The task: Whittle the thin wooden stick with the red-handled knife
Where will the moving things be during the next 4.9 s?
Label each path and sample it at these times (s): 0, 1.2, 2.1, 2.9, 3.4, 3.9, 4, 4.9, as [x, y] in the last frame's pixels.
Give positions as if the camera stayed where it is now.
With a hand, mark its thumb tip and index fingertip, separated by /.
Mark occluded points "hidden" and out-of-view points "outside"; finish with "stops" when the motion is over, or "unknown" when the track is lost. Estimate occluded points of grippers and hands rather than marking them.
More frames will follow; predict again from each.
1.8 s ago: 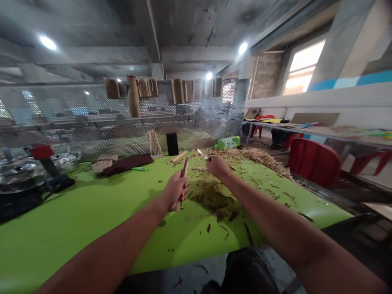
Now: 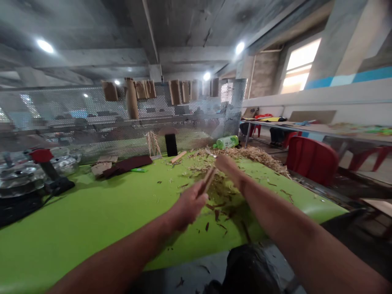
thin wooden stick: [202, 189] [193, 173] [194, 169] [183, 167] [185, 169] [197, 171] [189, 173] [187, 172]
red-handled knife: [214, 157] [205, 162] [213, 154] [194, 169] [190, 172] [226, 153] [211, 153] [196, 166]
left hand: [204, 189]/[206, 183] [190, 177]/[194, 174] [194, 180]/[193, 179] [188, 175]/[185, 176] [188, 175]/[187, 177] [198, 182]/[200, 183] [193, 179]/[195, 178] [192, 177]/[191, 182]
right hand: [217, 164]/[216, 165] [197, 179]/[195, 172] [200, 161]/[204, 161] [197, 173]/[196, 174] [195, 173]/[195, 175] [223, 156]/[222, 158] [215, 158]/[213, 159] [202, 166]/[203, 167]

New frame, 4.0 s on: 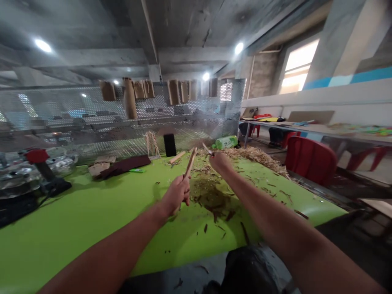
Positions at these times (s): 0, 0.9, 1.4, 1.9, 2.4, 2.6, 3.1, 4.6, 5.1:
thin wooden stick: [187, 173] [186, 173] [188, 174] [187, 174] [182, 173] [184, 173] [207, 193] [182, 174] [186, 175]
red-handled knife: [211, 154] [195, 167] [211, 159] [208, 162] [190, 171] [192, 168] [240, 151] [190, 171] [192, 170]
left hand: [192, 180]/[194, 178] [191, 178]/[190, 183] [193, 179]/[191, 185] [192, 180]/[192, 179] [189, 175]/[187, 175] [191, 177]/[191, 174] [207, 194]/[206, 186] [187, 175]/[189, 175] [189, 175]/[191, 176]
right hand: [214, 158]/[213, 160] [202, 166]/[202, 168] [203, 154]/[201, 158] [198, 153]/[196, 162] [194, 172]/[194, 175] [196, 168]/[198, 170] [228, 155]/[226, 159] [194, 172]/[196, 173] [193, 168]/[196, 169]

